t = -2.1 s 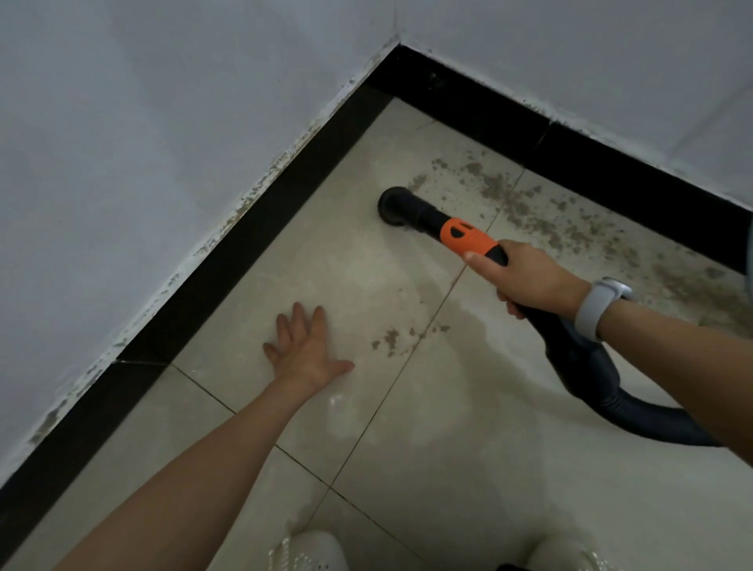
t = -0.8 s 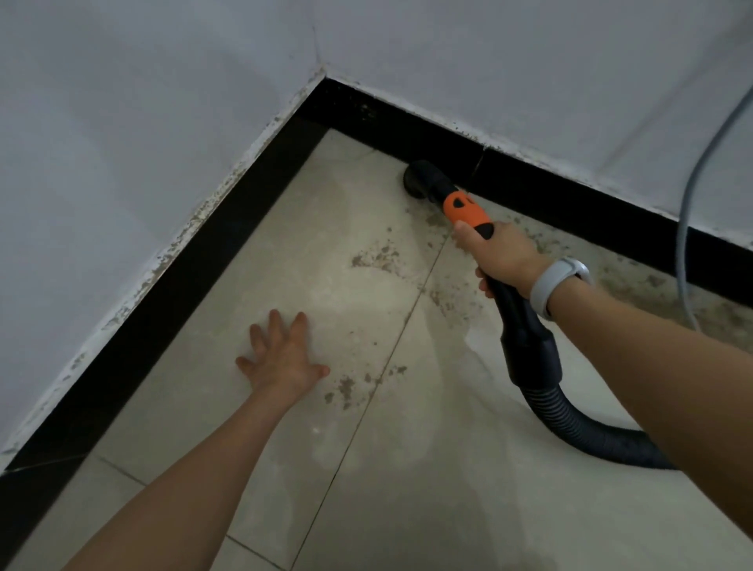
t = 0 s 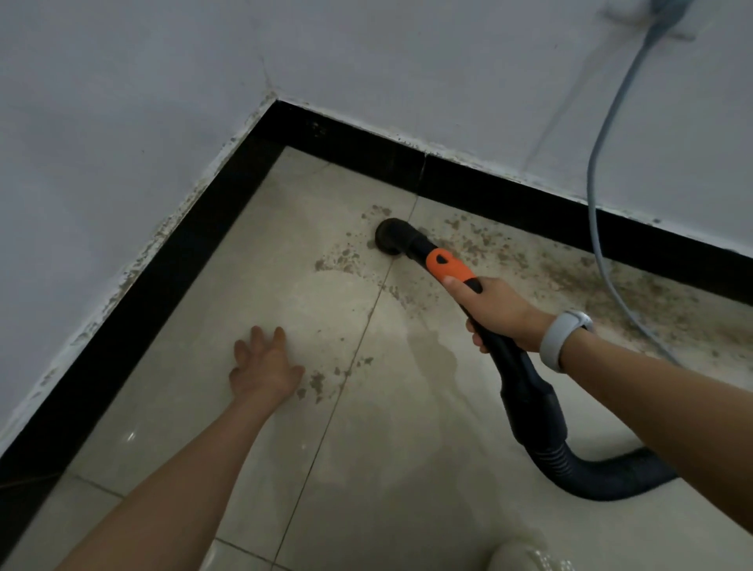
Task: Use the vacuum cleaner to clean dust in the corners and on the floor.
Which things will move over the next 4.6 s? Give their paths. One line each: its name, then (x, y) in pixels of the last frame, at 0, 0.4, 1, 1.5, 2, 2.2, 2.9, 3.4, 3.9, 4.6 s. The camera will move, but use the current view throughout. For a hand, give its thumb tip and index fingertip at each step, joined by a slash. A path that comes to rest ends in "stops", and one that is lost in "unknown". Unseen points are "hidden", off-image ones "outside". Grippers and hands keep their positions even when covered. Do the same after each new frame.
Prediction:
black vacuum hose wand with orange collar and brush nozzle: (449, 267) (441, 329) (428, 280) (439, 241) (418, 235) (398, 254) (388, 300) (359, 386) (376, 392) (415, 384)
left hand: (300, 361)/(275, 323) (311, 370)/(290, 331) (299, 368)/(291, 332) (306, 365)/(293, 332) (297, 373)/(292, 333) (296, 375)/(292, 332) (275, 401)/(254, 357) (254, 409)/(214, 350) (324, 413)/(319, 373) (264, 427)/(235, 378)
right hand: (442, 279)/(460, 304) (437, 346)/(464, 361) (422, 292)/(444, 312) (431, 250)/(441, 276) (413, 243)/(426, 267) (393, 266)/(409, 289) (382, 314)/(405, 329) (359, 409)/(388, 407) (351, 407)/(362, 373) (390, 388)/(404, 362)

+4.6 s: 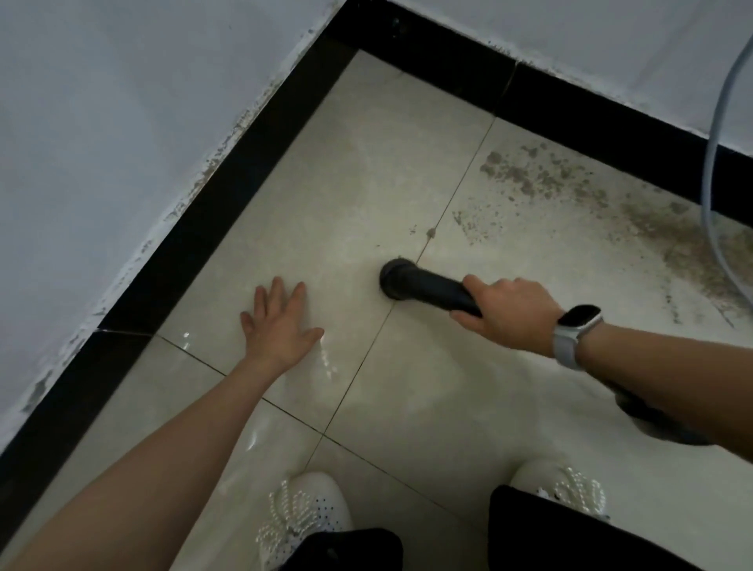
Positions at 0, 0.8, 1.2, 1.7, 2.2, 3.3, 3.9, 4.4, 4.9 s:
black vacuum hose wand with orange collar and brush nozzle: (471, 301) (484, 317) (475, 345) (482, 288) (435, 313) (397, 330) (402, 387) (363, 394) (339, 371)
left hand: (320, 325)/(297, 279) (352, 332)/(330, 284) (352, 333)/(329, 282) (352, 334)/(331, 282) (309, 321)/(292, 283) (258, 360)/(242, 322) (248, 355)/(230, 315) (238, 395)/(218, 346) (241, 392)/(223, 347)
right hand: (446, 302)/(461, 280) (462, 317)/(474, 296) (454, 349)/(464, 326) (461, 287)/(476, 272) (417, 317)/(429, 297) (376, 337)/(387, 310) (378, 395)/(383, 363) (342, 406)/(344, 374) (320, 381)/(325, 348)

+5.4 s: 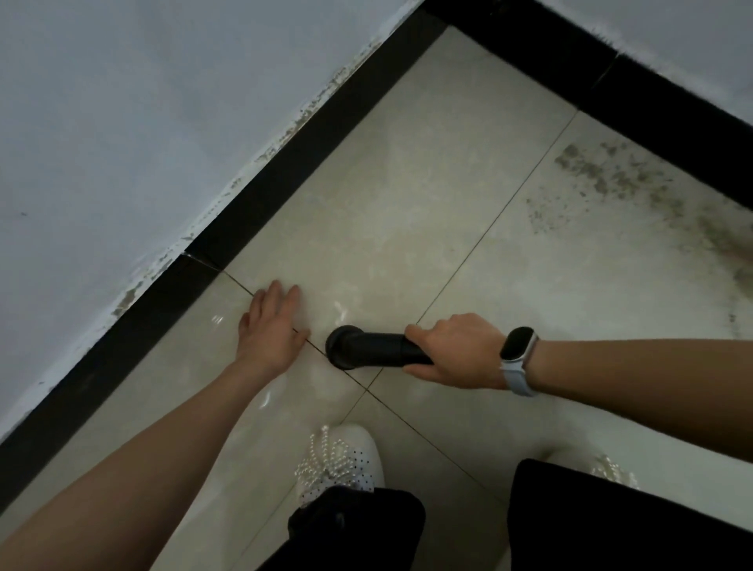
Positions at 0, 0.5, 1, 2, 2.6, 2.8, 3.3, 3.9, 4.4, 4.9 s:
black vacuum hose wand with orange collar and brush nozzle: (416, 351) (505, 315) (586, 294) (587, 203) (584, 239) (550, 236) (575, 280) (574, 239) (567, 217) (603, 247)
left hand: (305, 325)/(291, 281) (362, 308)/(347, 258) (399, 286)/(392, 253) (587, 153)/(572, 187) (587, 179)/(576, 194) (556, 179)/(546, 193) (588, 222)/(564, 237) (592, 192)/(570, 198) (581, 175)/(572, 188) (621, 201)/(596, 211)
right hand: (399, 359)/(403, 333) (482, 316)/(493, 297) (564, 292)/(574, 279) (583, 189)/(595, 199) (575, 262)/(600, 278) (550, 255)/(572, 275) (576, 291)/(588, 319) (556, 271)/(565, 296) (548, 253)/(557, 275) (576, 277)/(584, 299)

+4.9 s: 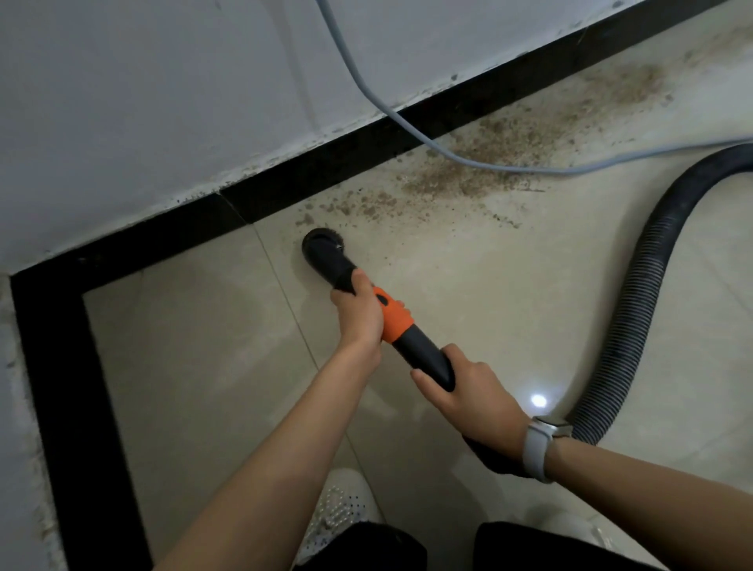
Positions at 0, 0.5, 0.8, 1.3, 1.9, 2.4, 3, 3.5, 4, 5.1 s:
black vacuum hose wand with orange collar and brush nozzle: (393, 316) (346, 289) (384, 268) (332, 287) (411, 242) (417, 242) (371, 291) (428, 262) (464, 236) (443, 323)
left hand: (357, 272)/(355, 283) (313, 251)/(323, 266) (354, 227)/(362, 242) (299, 250)/(311, 263) (383, 203)/(385, 219) (388, 200)/(394, 220) (341, 251)/(349, 269) (404, 220)/(403, 239) (445, 193)/(446, 215) (413, 276)/(418, 289)
right hand: (410, 371)/(433, 369) (366, 336)/(392, 334) (394, 320)/(420, 321) (354, 330)/(379, 320) (424, 288)/(448, 291) (431, 289)/(454, 292) (391, 338)/(416, 337) (440, 310)/(464, 316) (468, 286)/(491, 296) (461, 380)/(491, 378)

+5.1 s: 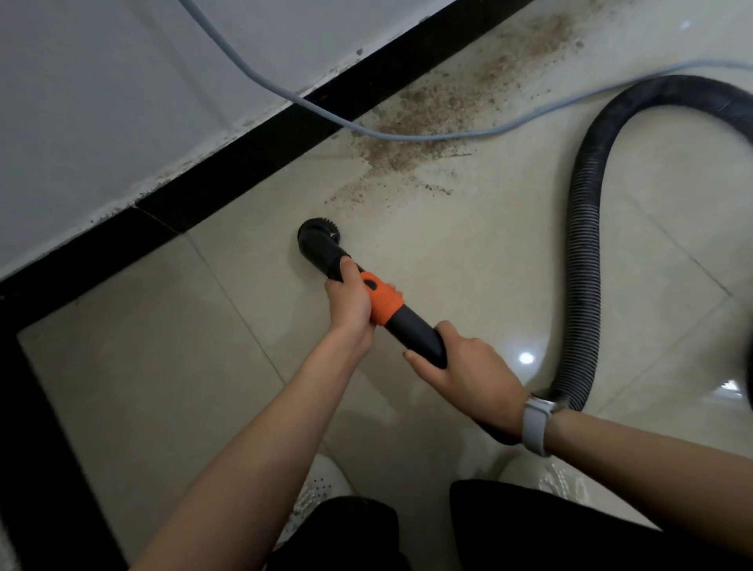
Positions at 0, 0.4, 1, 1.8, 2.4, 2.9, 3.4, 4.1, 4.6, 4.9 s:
black vacuum hose wand with orange collar and brush nozzle: (381, 299) (432, 256) (373, 347) (356, 331) (397, 282) (372, 293) (405, 233) (415, 286) (513, 247) (444, 282)
left hand: (348, 258)/(357, 270) (411, 211)/(422, 230) (336, 306)/(347, 313) (322, 292)/(336, 303) (366, 238)/(375, 252) (339, 253)/(351, 265) (381, 192)/(390, 212) (386, 244)/(392, 265) (496, 200)/(485, 223) (418, 228)/(418, 256)
right hand: (402, 351)/(432, 344) (445, 311)/(477, 315) (405, 397)/(434, 385) (388, 379)/(414, 364) (413, 336)/(442, 333) (395, 342)/(424, 337) (418, 281)/(443, 289) (437, 334)/(463, 335) (515, 300)/(537, 315) (467, 334)/(493, 337)

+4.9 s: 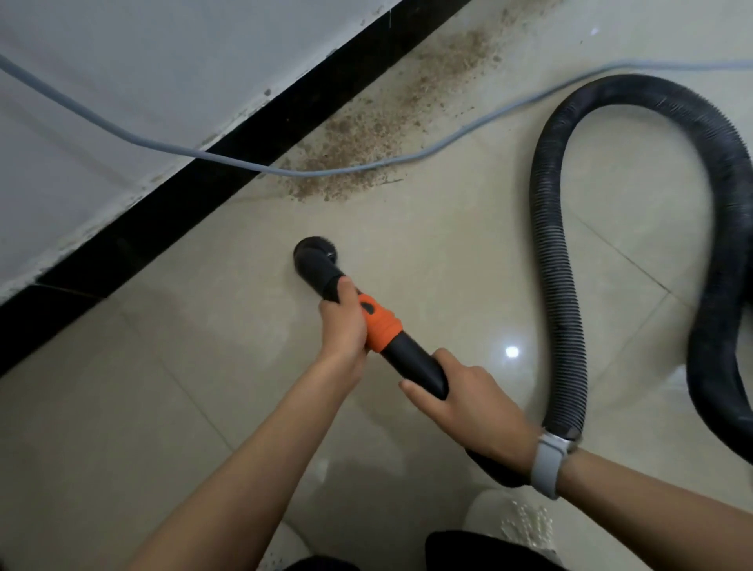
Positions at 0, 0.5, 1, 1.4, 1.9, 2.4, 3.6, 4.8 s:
black vacuum hose wand with orange collar and brush nozzle: (378, 324) (448, 296) (400, 262) (447, 161) (404, 108) (388, 169) (336, 191) (393, 157)
gray power cord: (300, 174) (300, 174) (300, 174) (291, 171) (324, 211) (334, 316) (333, 345) (333, 345)
left hand: (346, 270)/(355, 294) (424, 248)/(424, 265) (322, 235)/(319, 239) (276, 171)/(272, 162) (332, 205)/(329, 201) (353, 321)/(345, 327) (343, 311)/(288, 265) (363, 305)/(305, 244)
right hand: (401, 382)/(430, 379) (459, 357)/(490, 367) (436, 311)/(461, 308) (467, 219)/(488, 228) (424, 162)/(450, 159) (417, 205)/(425, 187) (354, 216)/(371, 200) (406, 187)/(423, 176)

